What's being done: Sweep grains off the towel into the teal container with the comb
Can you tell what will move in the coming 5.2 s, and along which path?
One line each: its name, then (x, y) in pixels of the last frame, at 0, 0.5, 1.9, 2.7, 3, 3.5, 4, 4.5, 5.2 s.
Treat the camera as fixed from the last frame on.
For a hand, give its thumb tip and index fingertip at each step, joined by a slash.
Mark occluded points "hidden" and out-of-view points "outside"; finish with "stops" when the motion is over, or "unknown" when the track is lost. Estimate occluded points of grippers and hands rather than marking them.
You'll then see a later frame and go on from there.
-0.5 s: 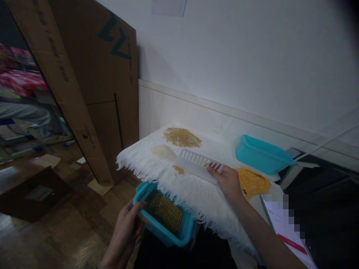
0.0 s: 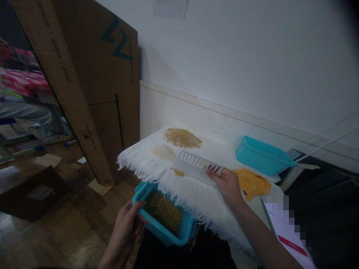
white wide-tooth comb: (198, 167) (198, 170) (200, 174) (199, 177) (198, 178) (196, 179) (194, 181) (189, 187) (205, 181)
small cluster of yellow grains: (178, 173) (178, 175) (176, 178) (175, 181) (174, 180) (174, 181) (174, 182) (172, 184) (177, 176)
right hand: (206, 169)/(205, 171) (207, 172)/(205, 172) (209, 176)/(207, 175) (208, 182)/(206, 180) (206, 183)/(204, 181) (205, 186)/(203, 184) (203, 188)/(201, 185) (199, 192)/(197, 191) (214, 187)/(212, 186)

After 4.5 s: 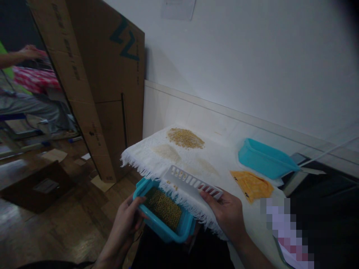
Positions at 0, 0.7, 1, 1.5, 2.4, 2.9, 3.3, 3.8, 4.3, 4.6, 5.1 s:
white wide-tooth comb: (191, 185) (207, 180) (209, 182) (210, 185) (206, 188) (205, 189) (203, 180) (190, 173) (188, 173) (187, 173) (185, 174)
small cluster of yellow grains: (174, 182) (179, 175) (179, 175) (179, 178) (178, 181) (176, 181) (177, 177) (173, 176) stops
right hand: (201, 190)/(199, 189) (216, 186)/(214, 185) (218, 187)/(215, 186) (218, 191)/(216, 190) (216, 193)/(213, 191) (215, 195)/(212, 193) (212, 187)/(211, 185) (198, 181)/(196, 181) (195, 180)/(193, 185) (194, 180)/(192, 185) (191, 181)/(189, 180)

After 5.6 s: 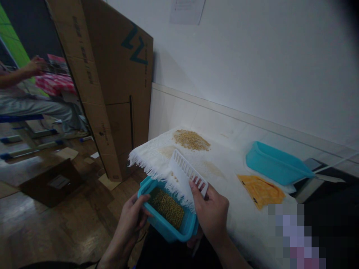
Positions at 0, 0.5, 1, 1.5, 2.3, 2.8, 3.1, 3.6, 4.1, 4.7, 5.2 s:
white wide-tooth comb: (188, 174) (191, 178) (188, 181) (201, 180) (198, 180) (196, 181) (195, 182) (193, 183) (197, 185) (199, 187) (198, 192)
small cluster of yellow grains: (174, 177) (174, 178) (173, 180) (182, 179) (180, 179) (179, 180) (176, 181) (175, 183) (174, 181) (175, 179) hidden
right hand: (194, 182)/(192, 183) (197, 188)/(195, 184) (193, 190)/(191, 186) (209, 187)/(208, 185) (206, 185)/(204, 184) (204, 187)/(203, 185) (204, 187)/(203, 185) (202, 188)/(201, 185) (206, 191)/(204, 188) (206, 194)/(205, 192) (205, 198)/(203, 203)

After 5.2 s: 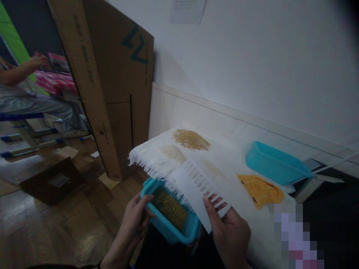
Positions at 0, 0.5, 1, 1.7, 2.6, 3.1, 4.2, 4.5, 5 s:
white wide-tooth comb: (200, 192) (197, 191) (215, 180) (208, 171) (205, 175) (204, 177) (198, 177) stops
small cluster of yellow grains: hidden hidden hidden (189, 172) (184, 174) (181, 175) (175, 180) (175, 181) (178, 179)
right hand: (207, 197)/(205, 202) (204, 198)/(203, 201) (222, 182)/(222, 181) (214, 174)/(215, 174) (211, 178)/(211, 177) (210, 181)/(210, 179) (205, 182)/(203, 181) stops

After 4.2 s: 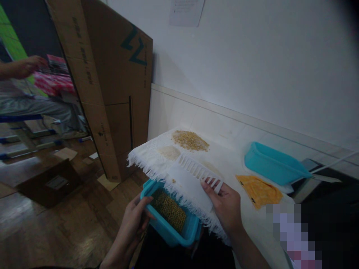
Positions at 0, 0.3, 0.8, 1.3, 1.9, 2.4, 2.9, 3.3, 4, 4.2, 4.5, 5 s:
white wide-tooth comb: (197, 178) (197, 179) (198, 180) (205, 179) (200, 179) (196, 178) (195, 176) (197, 177) (206, 185) (206, 186) (207, 189) (205, 192)
small cluster of yellow grains: (174, 181) (173, 182) (177, 180) (181, 178) (179, 179) (177, 181) (176, 180) (174, 181) (182, 184) hidden hidden hidden
right hand: (203, 182)/(202, 181) (204, 183)/(202, 181) (204, 183)/(203, 183) (211, 182)/(211, 181) (207, 183)/(206, 182) (203, 182)/(202, 181) (203, 180)/(202, 179) (204, 182)/(202, 181) (213, 190)/(212, 189) (214, 192)/(213, 192) (215, 195)/(214, 195) (213, 199)/(212, 201)

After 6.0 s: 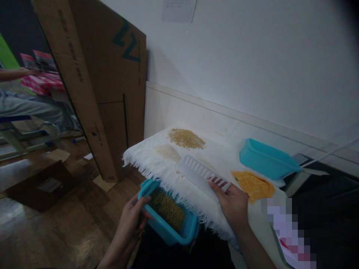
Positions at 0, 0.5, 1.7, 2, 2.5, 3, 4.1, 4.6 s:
white wide-tooth comb: (202, 176) (199, 176) (196, 183) (196, 183) (195, 183) (196, 180) (227, 187) (224, 189)
teal container with grains: (168, 212) (168, 213) (168, 213) (168, 213) (168, 213) (168, 213) (170, 214) (175, 216)
small cluster of yellow grains: (178, 173) (177, 175) (170, 181) (170, 182) (170, 182) (170, 181) hidden hidden
left hand: (152, 195)/(150, 199) (151, 195)/(149, 199) (151, 195)/(150, 198) (151, 195)/(150, 198) (151, 195)/(150, 198) (152, 195)/(151, 198) (155, 197)/(153, 201) (158, 198)/(156, 202)
right hand: (210, 181)/(209, 180) (206, 180)/(205, 179) (206, 189)/(204, 187) (206, 188)/(204, 187) (204, 188)/(203, 188) (205, 184)/(204, 183) (235, 193)/(236, 193) (233, 195)/(231, 195)

